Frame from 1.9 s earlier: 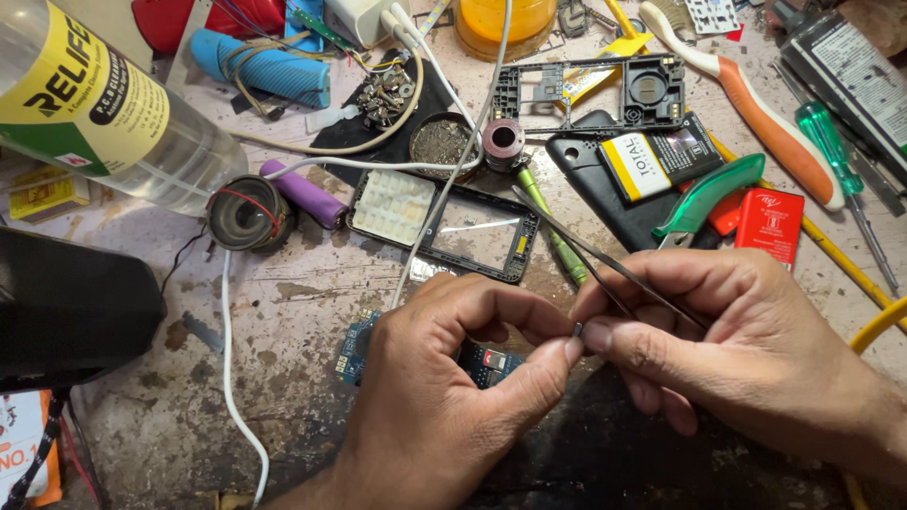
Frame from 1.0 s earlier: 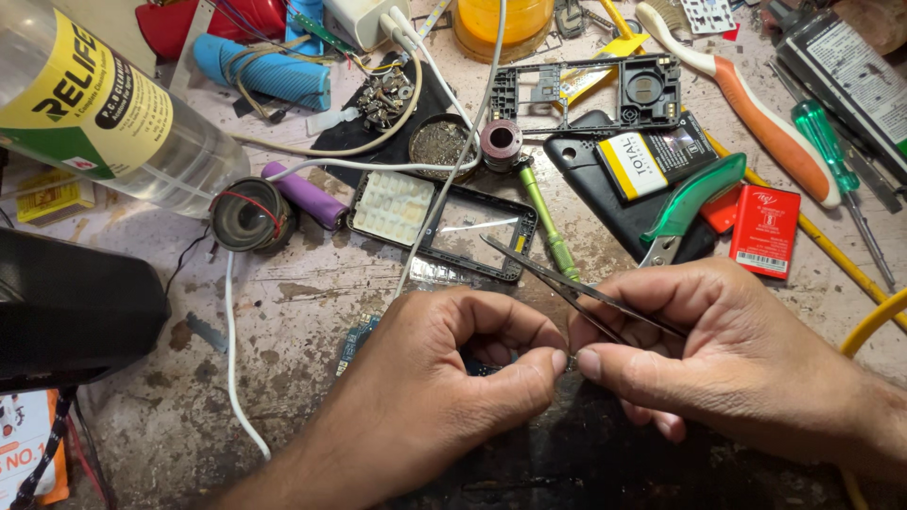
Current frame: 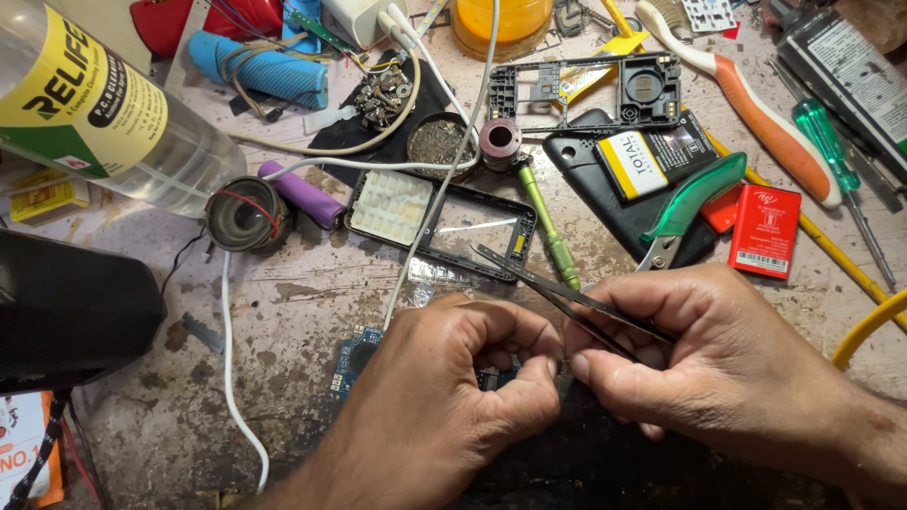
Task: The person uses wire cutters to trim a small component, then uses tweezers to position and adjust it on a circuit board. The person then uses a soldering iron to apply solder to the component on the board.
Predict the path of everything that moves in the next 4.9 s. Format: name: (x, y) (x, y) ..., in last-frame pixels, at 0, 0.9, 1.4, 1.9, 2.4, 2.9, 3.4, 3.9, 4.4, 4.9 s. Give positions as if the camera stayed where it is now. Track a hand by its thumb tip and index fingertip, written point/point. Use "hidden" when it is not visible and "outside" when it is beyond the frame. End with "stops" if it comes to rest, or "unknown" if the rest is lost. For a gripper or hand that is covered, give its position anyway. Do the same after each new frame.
dark metal tweezers: (567, 296) (582, 279) (605, 262) (607, 259) (607, 260) (604, 262) (605, 261) (611, 254) (693, 187) (647, 236)
tiny silver connector component: (563, 363) (571, 350) (580, 331) (583, 331) (580, 331) (577, 334) (575, 330) (573, 325) (533, 317) (532, 320)
left hand: (549, 380)/(557, 366) (565, 375)/(554, 359) (567, 356)/(562, 331) (569, 351)/(560, 333) (566, 345)/(557, 327) (561, 350)/(554, 329) (561, 351)/(552, 328) (565, 347)/(554, 318) (535, 336)/(512, 338) (530, 326)/(469, 300)
right hand: (585, 372)/(578, 359) (594, 357)/(575, 335) (599, 333)/(580, 313) (607, 330)/(584, 312) (604, 332)/(582, 312) (597, 335)/(578, 319) (595, 333)/(575, 315) (602, 327)/(584, 308) (645, 260)/(649, 178) (621, 313)/(610, 256)

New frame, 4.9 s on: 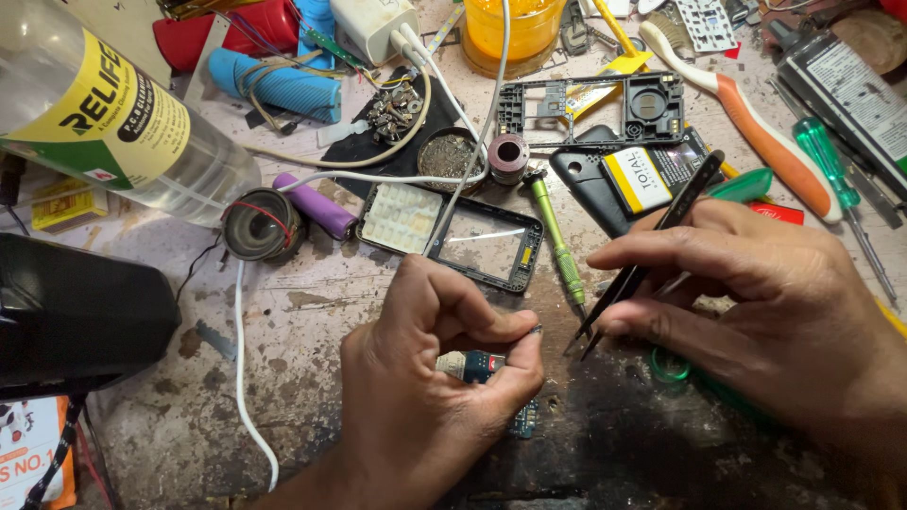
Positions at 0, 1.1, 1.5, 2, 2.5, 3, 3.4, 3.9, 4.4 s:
dark metal tweezers: (651, 248) (627, 335) (576, 338) hidden hidden hidden hidden hidden hidden
tiny silver connector component: (537, 330) (538, 320) (544, 322) (547, 321) (551, 332) stops
left hand: (535, 335)/(475, 309) (540, 323)/(495, 272) (547, 333)/(504, 287) (548, 335)/(509, 282) (556, 346)/(526, 266) (554, 347)/(518, 243) (556, 348)/(520, 237) (555, 352)/(522, 222) (560, 347)/(514, 228)
right hand: (625, 324)/(614, 267) (624, 354)/(606, 305) (617, 364)/(576, 312) (616, 365)/(571, 314) (609, 365)/(568, 319) (606, 371)/(575, 322) (608, 369)/(572, 325) (604, 372)/(575, 327) (599, 371)/(576, 326)

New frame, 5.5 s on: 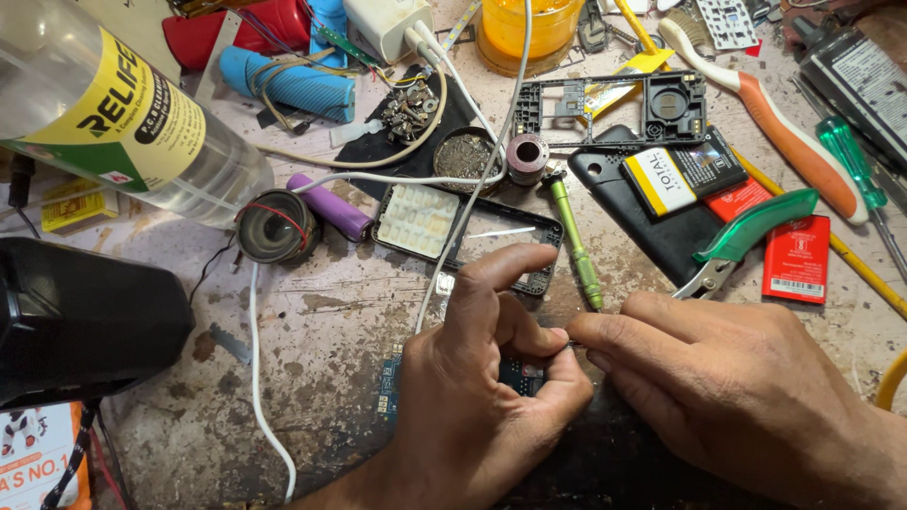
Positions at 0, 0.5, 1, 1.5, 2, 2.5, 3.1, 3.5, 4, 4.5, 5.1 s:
dark metal tweezers: hidden hidden hidden hidden hidden hidden hidden hidden hidden (653, 343) (677, 350)
tiny silver connector component: (570, 343) (571, 345) (572, 342) (572, 344) (572, 346) (575, 346) (578, 348) (576, 340) (574, 337) (583, 341) (596, 342)
left hand: (569, 355)/(531, 248) (569, 360)/(529, 253) (574, 353)/(519, 258) (573, 357)/(518, 269) (573, 357)/(523, 275) (578, 358)/(518, 282) (581, 362)/(530, 305) (579, 351)/(516, 289) (579, 347)/(507, 274) (581, 358)/(517, 277) (570, 345)/(520, 267)
right hand: (612, 377)/(590, 334) (612, 381)/(589, 334) (615, 379)/(585, 328) (611, 377)/(586, 331) (610, 377)/(588, 335) (612, 378)/(589, 332) (611, 369)/(594, 334) (613, 362)/(588, 329) (613, 359)/(587, 316) (614, 363)/(608, 319) (621, 364)/(623, 336)

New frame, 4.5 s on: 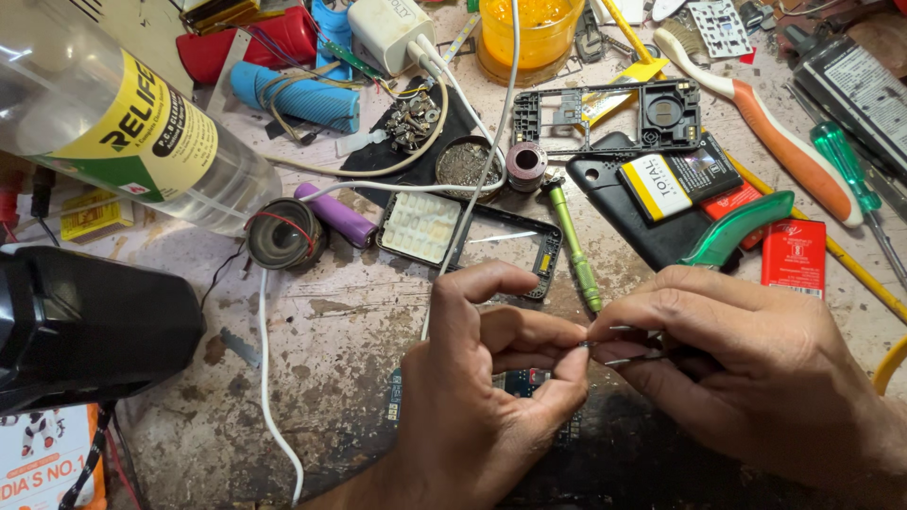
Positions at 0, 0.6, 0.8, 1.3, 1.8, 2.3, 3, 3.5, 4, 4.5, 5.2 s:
dark metal tweezers: (655, 346) (678, 353) (692, 353) (697, 352) (641, 365) (616, 362) (614, 365) (612, 368) (611, 370) (608, 370) (604, 380)
tiny silver connector component: (585, 344) (597, 346) (601, 356) (606, 352) (585, 347) (592, 360) (590, 362) (593, 367) (596, 370) (595, 370) (594, 381)
left hand: (583, 362)/(519, 282) (572, 349)/(522, 272) (580, 353)/(534, 274) (586, 357)/(551, 267) (569, 348)/(525, 277) (562, 360)/(519, 287) (561, 362)/(520, 292) (560, 368)/(523, 300) (571, 369)/(527, 304) (572, 369)/(524, 311) (575, 374)/(518, 337)
right hand: (616, 367)/(610, 322) (623, 367)/(624, 339) (622, 367)/(628, 320) (634, 366)/(627, 332) (608, 395)/(597, 328) (607, 389)/(601, 345) (605, 396)/(622, 363) (606, 398)/(632, 371) (609, 399)/(634, 375) (607, 397)/(631, 375) (605, 405)/(638, 387)

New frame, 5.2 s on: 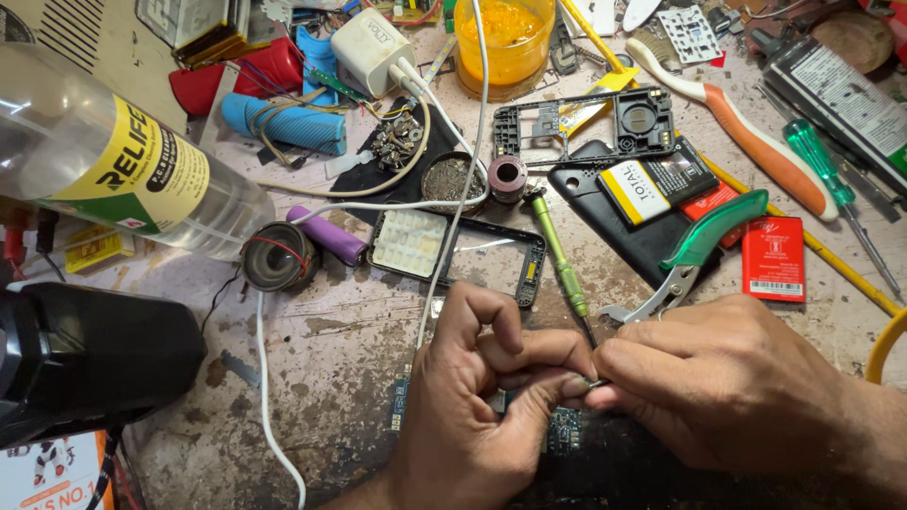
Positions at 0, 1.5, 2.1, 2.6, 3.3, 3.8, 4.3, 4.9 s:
dark metal tweezers: (602, 382) (601, 380) (597, 380) (667, 357) (675, 329) (671, 317) (663, 324) (648, 344)
tiny silver connector component: (591, 384) (591, 384) (587, 381) (579, 354) (602, 370) (596, 349) (597, 358) (571, 335)
left hand: (572, 378)/(514, 344) (573, 372)/(506, 357) (564, 372)/(505, 357) (557, 357)/(491, 324) (590, 381)/(512, 335) (583, 375)/(576, 329) (569, 363)/(580, 337) (555, 345)/(563, 336)
right hand: (605, 408)/(636, 388) (608, 406)/(629, 379) (603, 408)/(623, 378) (640, 382)/(606, 340) (628, 377)/(612, 366) (625, 356)/(613, 350) (623, 366)/(615, 360) (619, 363)/(609, 317)

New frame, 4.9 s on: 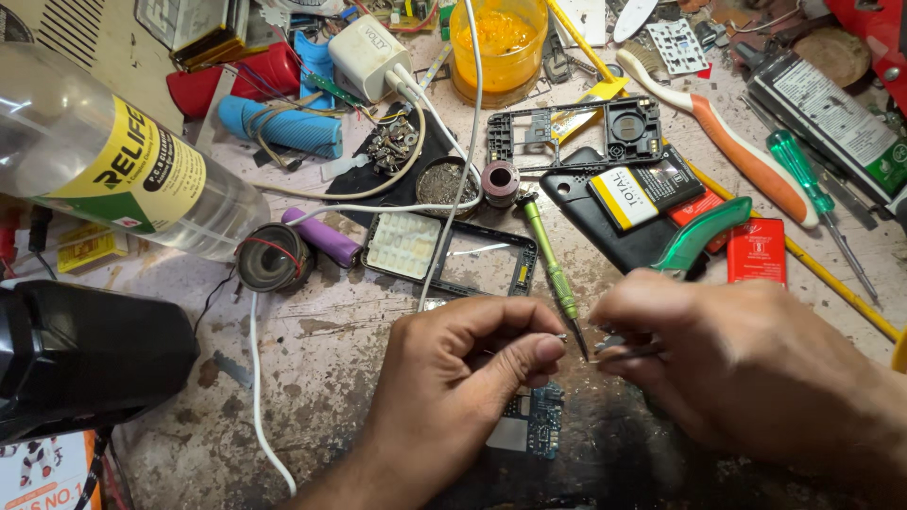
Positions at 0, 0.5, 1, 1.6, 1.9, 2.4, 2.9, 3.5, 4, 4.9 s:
dark metal tweezers: (638, 348) (592, 360) (589, 356) (587, 365) (582, 369) (584, 373) (583, 378) (624, 342) (615, 356) (599, 382)
tiny silver connector component: (563, 339) (571, 359) (569, 354) (565, 363) (565, 368) (569, 374) (571, 378) (571, 353) (576, 364) (587, 384)
left hand: (546, 348)/(554, 339) (552, 354)/(566, 363) (550, 352)/(568, 363) (548, 358)/(571, 375) (548, 363)/(570, 379) (551, 363)/(571, 378) (555, 371)/(574, 385) (549, 369)/(555, 350) (569, 386)/(562, 351) (566, 392)/(559, 353)
right hand: (610, 367)/(600, 321) (602, 390)/(583, 336) (595, 382)/(580, 337) (592, 382)/(577, 339) (597, 388)/(580, 347) (603, 388)/(587, 350) (612, 387)/(595, 359) (617, 368)/(597, 330) (611, 401)/(587, 364) (598, 408)/(590, 383)

